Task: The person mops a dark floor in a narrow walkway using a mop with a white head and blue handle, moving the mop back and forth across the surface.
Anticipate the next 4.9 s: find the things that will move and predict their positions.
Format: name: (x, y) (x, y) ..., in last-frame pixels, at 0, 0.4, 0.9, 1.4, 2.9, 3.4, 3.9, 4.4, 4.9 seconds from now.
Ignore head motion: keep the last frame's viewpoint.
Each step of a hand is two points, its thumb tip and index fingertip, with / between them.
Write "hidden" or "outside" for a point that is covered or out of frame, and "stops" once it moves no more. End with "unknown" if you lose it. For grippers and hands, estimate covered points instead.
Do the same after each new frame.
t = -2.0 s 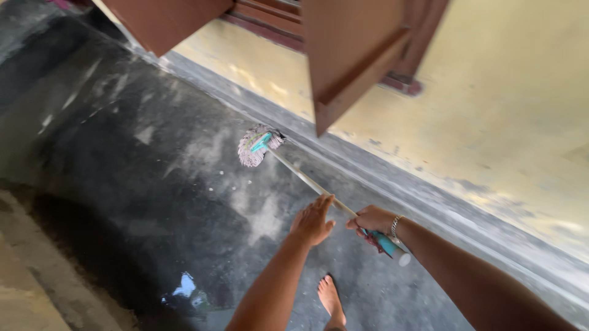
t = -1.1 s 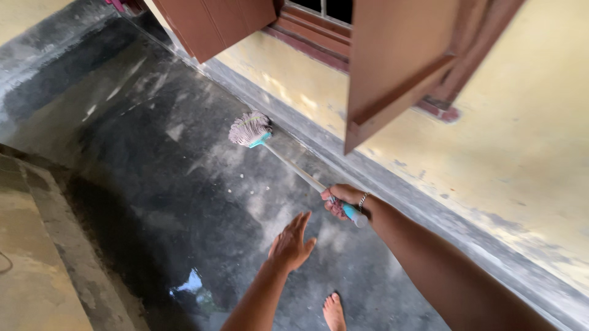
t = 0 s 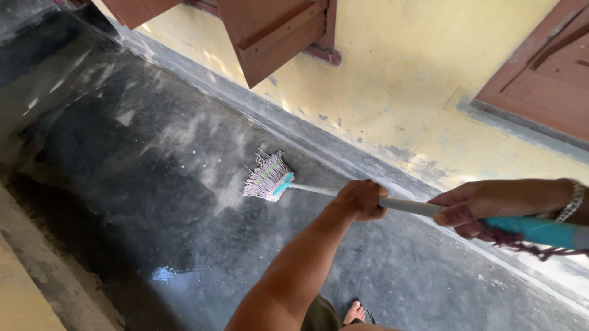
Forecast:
white string mop with grey and turquoise handle: (329, 192) (265, 173) (209, 138) (218, 150) (295, 197) (228, 173) (264, 197) (400, 256) (402, 253)
left hand: (380, 205)/(378, 207) (304, 198)/(308, 185) (233, 177)/(229, 155) (242, 193)/(232, 168) (336, 217)/(339, 217) (257, 199)/(256, 180) (301, 227)/(296, 200) (462, 266)/(453, 256) (462, 264)/(467, 254)
right hand: (433, 219)/(430, 219) (317, 218)/(313, 201) (233, 164)/(239, 162) (248, 180)/(251, 175) (379, 239)/(375, 233) (262, 198)/(271, 192) (311, 219)/(321, 227) (530, 277)/(561, 295) (534, 282)/(547, 295)

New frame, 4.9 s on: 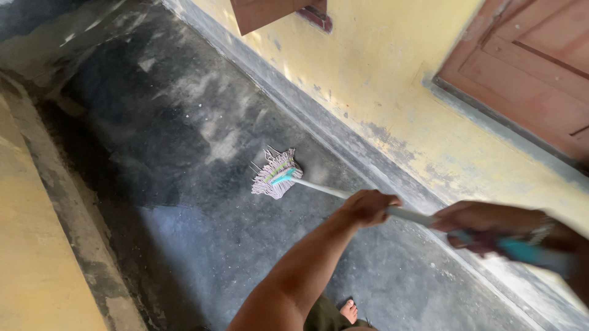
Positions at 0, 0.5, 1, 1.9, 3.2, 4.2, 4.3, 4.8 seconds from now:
white string mop with grey and turquoise handle: (337, 193) (258, 161) (245, 125) (387, 214) (314, 159) (294, 142) (307, 150) (394, 222)
left hand: (389, 215)/(398, 209) (286, 193)/(288, 173) (245, 191)/(240, 168) (442, 244)/(437, 217) (335, 201)/(333, 173) (324, 178)/(316, 152) (338, 181)/(327, 157) (444, 234)/(441, 229)
right hand: (433, 223)/(442, 237) (287, 200)/(296, 210) (268, 152)/(269, 156) (496, 272)/(513, 289) (344, 202)/(351, 212) (328, 174)/(324, 164) (348, 178)/(345, 173) (517, 264)/(500, 242)

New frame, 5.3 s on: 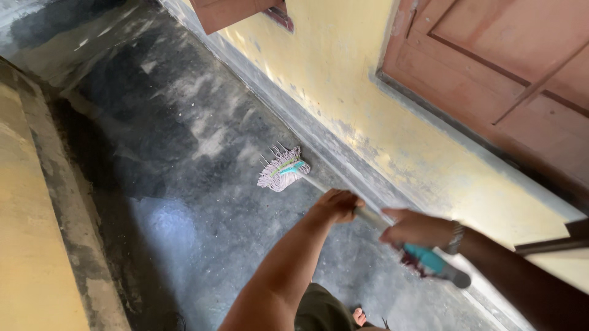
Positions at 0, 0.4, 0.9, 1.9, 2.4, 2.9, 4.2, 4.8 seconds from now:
white string mop with grey and turquoise handle: (323, 188) (281, 154) (253, 106) (259, 156) (321, 236) (324, 221) (158, 181) (241, 183)
left hand: (357, 211)/(360, 213) (304, 185)/(304, 164) (251, 173)/(247, 151) (298, 182)/(295, 175) (398, 231)/(383, 234) (376, 230)/(372, 227) (183, 207)/(166, 181) (305, 172)/(293, 179)
right hand: (380, 242)/(377, 215) (305, 199)/(304, 191) (273, 132)/(280, 126) (301, 183)/(295, 179) (426, 242)/(405, 224) (400, 243)/(378, 221) (196, 193)/(193, 189) (315, 166)/(306, 159)

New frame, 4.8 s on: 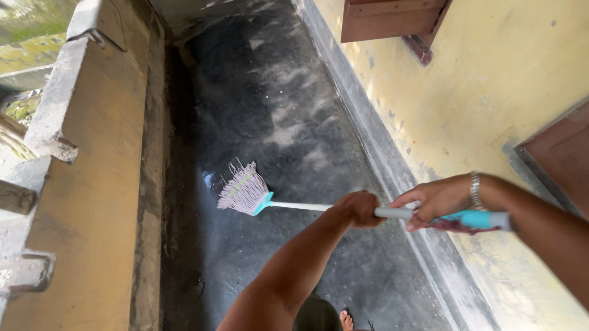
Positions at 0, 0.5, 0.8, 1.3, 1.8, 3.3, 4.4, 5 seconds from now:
white string mop with grey and turquoise handle: (318, 207) (294, 214) (254, 197) (198, 147) (171, 110) (196, 183) outside outside
left hand: (388, 220)/(371, 222) (337, 235)/(337, 225) (282, 224)/(287, 218) (223, 170)/(220, 156) (178, 147)/(170, 130) (251, 200)/(243, 198) outside outside
right hand: (412, 228)/(398, 211) (361, 248)/(345, 231) (296, 233)/(292, 215) (228, 173)/(228, 164) (196, 129)/(194, 120) (245, 201)/(241, 198) outside outside

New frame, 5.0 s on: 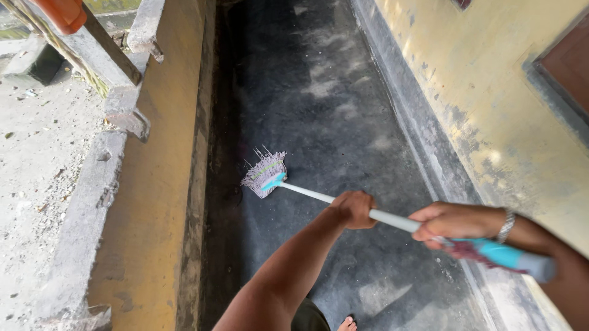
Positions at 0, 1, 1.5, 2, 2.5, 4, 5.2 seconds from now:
white string mop with grey and turquoise handle: (323, 198) (238, 154) (213, 114) (195, 75) (193, 72) (241, 210) outside
left hand: (373, 221)/(370, 218) (260, 188)/(265, 168) (214, 139)/(220, 120) (209, 101)/(212, 88) (218, 97)/(216, 96) (293, 230)/(293, 227) outside
right hand: (418, 239)/(414, 239) (261, 189)/(263, 192) (226, 140)/(227, 143) (219, 108)/(220, 107) (207, 96)/(212, 101) (296, 248)/(297, 246) outside

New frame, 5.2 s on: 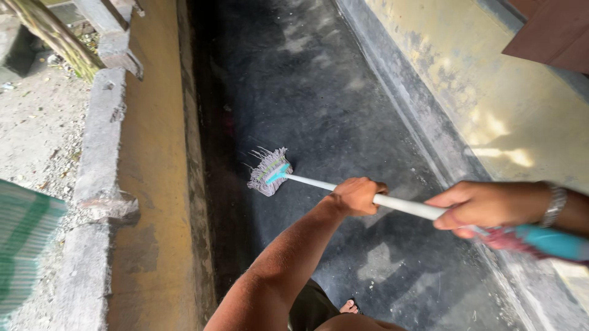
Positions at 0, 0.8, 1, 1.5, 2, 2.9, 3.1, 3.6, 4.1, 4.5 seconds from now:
white string mop with grey and turquoise handle: (328, 186) (247, 166) (232, 159) (263, 159) (353, 208) (312, 161) (300, 139) (300, 135) (336, 177) (359, 186)
left hand: (372, 204)/(383, 200) (276, 199)/(269, 175) (256, 200)/(250, 175) (300, 191)/(288, 166) (407, 256)/(399, 234) (334, 193)/(334, 186) (314, 181)/(316, 155) (305, 188)/(303, 161) (357, 212)/(364, 189) (384, 203)/(399, 192)
right hand: (437, 225)/(422, 222) (281, 200)/(279, 197) (260, 193)/(265, 192) (299, 197)/(307, 203) (428, 270)/(440, 285) (338, 207)/(346, 214) (314, 177)/(319, 185) (319, 170)/(318, 178) (379, 226)/(394, 238) (435, 229)/(432, 239)

